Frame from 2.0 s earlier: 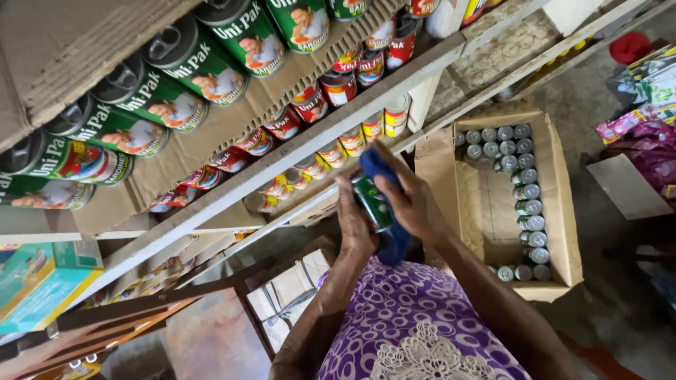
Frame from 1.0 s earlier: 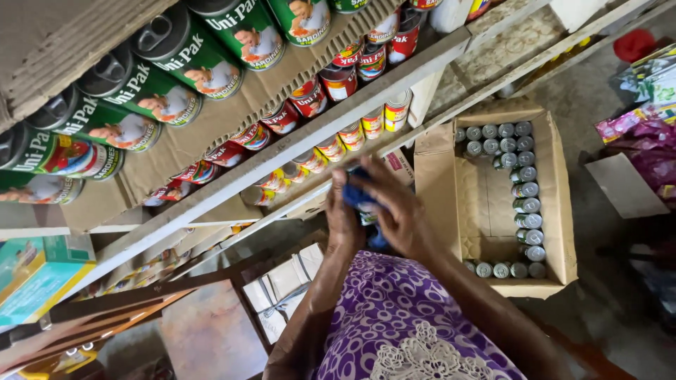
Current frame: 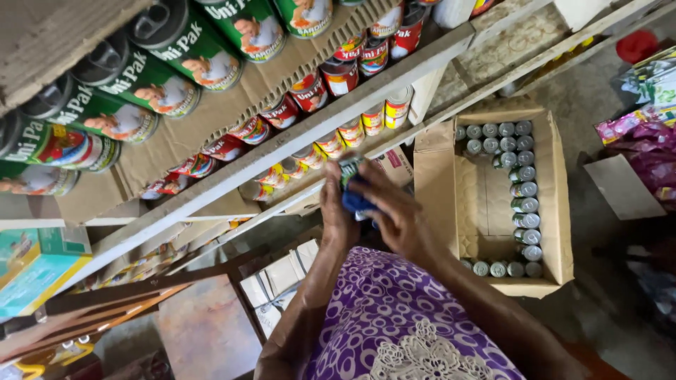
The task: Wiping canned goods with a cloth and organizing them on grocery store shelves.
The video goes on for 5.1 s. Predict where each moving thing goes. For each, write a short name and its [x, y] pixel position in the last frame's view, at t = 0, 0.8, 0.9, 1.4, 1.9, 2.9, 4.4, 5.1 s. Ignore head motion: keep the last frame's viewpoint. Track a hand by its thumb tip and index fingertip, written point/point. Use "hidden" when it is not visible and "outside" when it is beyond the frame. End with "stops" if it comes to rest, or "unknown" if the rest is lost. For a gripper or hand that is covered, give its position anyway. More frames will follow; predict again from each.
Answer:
blue cloth: [358, 198] [353, 207] [353, 220] [352, 220] [366, 217] [358, 218] [353, 208] [380, 191]
green Uni-Pak sardine can: [352, 182] [343, 185] [339, 185] [337, 186] [347, 185] [336, 190] [339, 187] [334, 181]
left hand: [328, 159]/[357, 167] [319, 166]/[340, 156] [315, 168]/[333, 158] [310, 166]/[341, 160] [319, 167]/[343, 158] [307, 165]/[346, 164] [308, 170]/[338, 158] [312, 161]/[333, 162]
right hand: [365, 205]/[352, 184] [362, 215]/[347, 192] [359, 228]/[343, 205] [358, 230]/[343, 207] [369, 231]/[355, 211] [362, 235]/[346, 218] [359, 215]/[350, 197] [370, 194]/[373, 176]

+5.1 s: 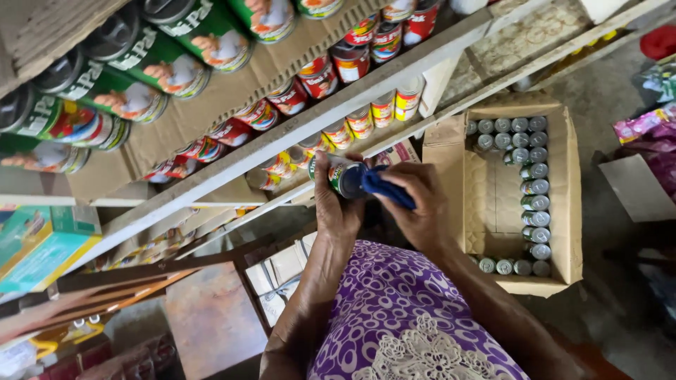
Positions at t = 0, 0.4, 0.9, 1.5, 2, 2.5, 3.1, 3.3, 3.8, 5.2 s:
blue cloth: [387, 187] [372, 194] [380, 197] [382, 193] [419, 199] [386, 205] [385, 209] [396, 193] [395, 198] [417, 145]
green Uni-Pak sardine can: [340, 175] [339, 172] [338, 172] [344, 168] [349, 172] [346, 167] [343, 166] [348, 168] [350, 168] [395, 189]
left hand: [319, 154]/[340, 156] [326, 151]/[341, 156] [324, 152]/[337, 154] [334, 150]/[345, 153] [327, 151]/[350, 154] [334, 151]/[355, 152] [344, 154]/[349, 152] [349, 157]/[351, 157] [351, 152]/[354, 147] [368, 176]/[384, 152]
right hand: [376, 190]/[380, 171] [377, 188]/[371, 181] [370, 191]/[364, 181] [370, 191]/[376, 182] [407, 174]/[413, 161] [365, 201]/[362, 193] [372, 194]/[374, 186] [384, 181]/[388, 173] [392, 179]/[394, 170] [424, 143]/[399, 148]

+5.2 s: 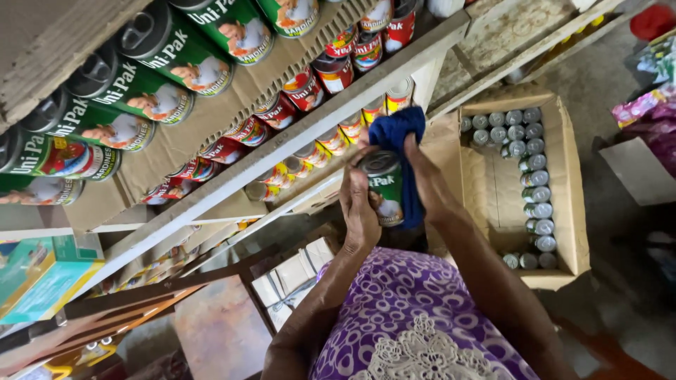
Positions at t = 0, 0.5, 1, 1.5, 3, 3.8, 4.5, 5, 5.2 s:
blue cloth: [402, 142] [402, 158] [422, 165] [394, 185] outside [38, 222] outside outside outside
green Uni-Pak sardine can: [382, 188] [374, 184] [382, 188] [365, 195] outside outside outside outside outside
left hand: [354, 177]/[370, 152] [390, 182]/[363, 152] [404, 202]/[374, 155] [353, 184]/[358, 156] outside outside outside outside outside
right hand: [408, 140]/[387, 147] [394, 138]/[377, 135] [409, 184]/[402, 183] [389, 184]/[379, 166] outside outside outside outside outside

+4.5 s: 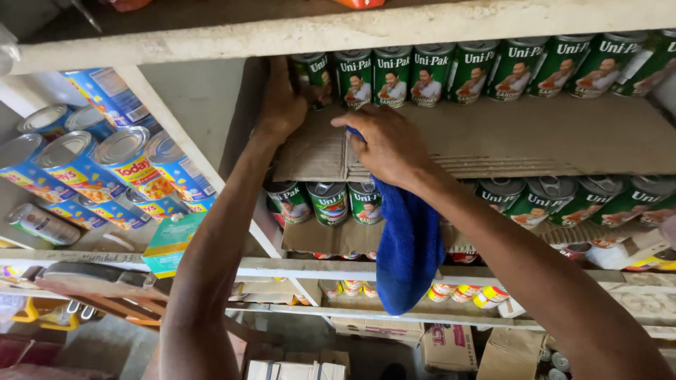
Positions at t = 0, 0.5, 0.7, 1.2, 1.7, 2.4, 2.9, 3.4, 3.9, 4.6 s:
blue cloth: [407, 237] [406, 235] [409, 238] [495, 317] outside outside outside outside outside outside
left hand: [308, 93]/[293, 48] [322, 92]/[303, 48] [324, 95]/[309, 65] [325, 89]/[303, 72] outside outside outside outside outside [569, 379]/outside
right hand: [355, 137]/[338, 122] [351, 134]/[336, 120] [353, 135]/[338, 121] [468, 292]/[448, 272] outside outside outside outside outside outside/[628, 351]

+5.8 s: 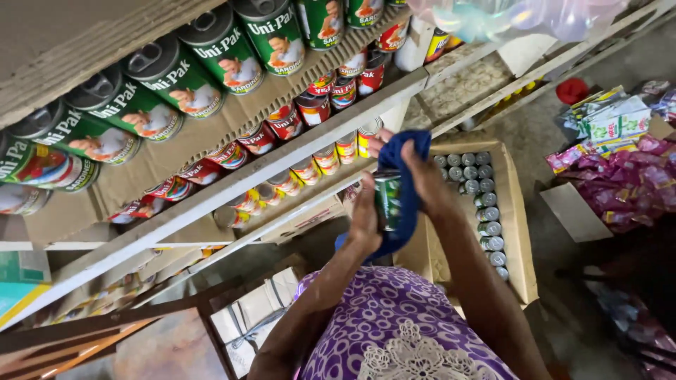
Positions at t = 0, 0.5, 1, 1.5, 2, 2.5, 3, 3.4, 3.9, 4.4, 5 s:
blue cloth: [402, 190] [385, 188] [362, 200] [352, 187] [363, 187] [373, 171] [376, 170] [355, 175] [370, 190] [361, 190] [363, 194]
green Uni-Pak sardine can: [388, 201] [368, 187] [338, 182] [337, 171] [342, 176] [356, 179] [355, 175] [340, 161] [336, 166] [342, 171] [323, 178]
left hand: [360, 173]/[386, 184] [357, 164]/[359, 161] [343, 159]/[338, 164] [333, 164]/[331, 165] [334, 154]/[325, 161] [349, 152]/[344, 159] [333, 149]/[355, 160] [321, 148]/[332, 147] [305, 148]/[328, 149] [308, 154]/[340, 155] [293, 161]/[331, 164]
right hand: [404, 147]/[381, 133] [366, 158]/[371, 145] [343, 184]/[353, 172] [341, 197]/[348, 162] [347, 172]/[354, 175] [362, 144]/[361, 151] [354, 134]/[359, 132] [338, 173]/[350, 150] [353, 180]/[358, 170] [359, 195]/[343, 178] [357, 195]/[347, 177]

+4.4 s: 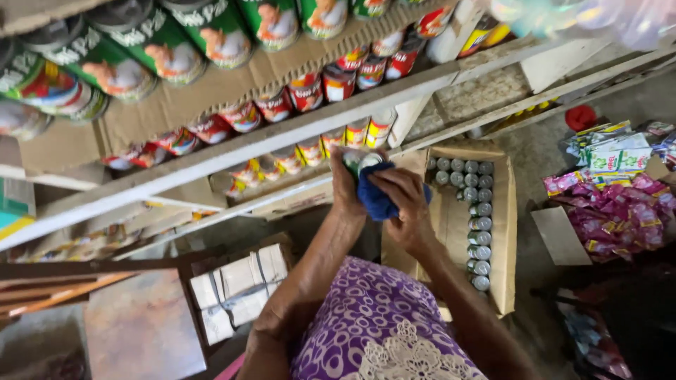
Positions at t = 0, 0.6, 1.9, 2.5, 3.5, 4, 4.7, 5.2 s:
blue cloth: [380, 191] [378, 196] [371, 197] [366, 224] [379, 218] [377, 223] [369, 230] [366, 232]
green Uni-Pak sardine can: [364, 168] [349, 172] [349, 171] [340, 176] [353, 210] [355, 211] [352, 214] [349, 212]
left hand: [333, 144]/[364, 151] [321, 149]/[359, 159] [320, 146]/[355, 152] [334, 155]/[343, 160] [374, 212]/[371, 180] [373, 213]/[372, 184] [373, 215]/[370, 185] [373, 229]/[369, 188]
right hand: [384, 196]/[372, 176] [381, 196]/[374, 176] [380, 228]/[359, 189] [369, 243]/[353, 214] [378, 236]/[372, 205] [388, 240]/[365, 206] [367, 233]/[349, 222] [365, 219]/[358, 201]

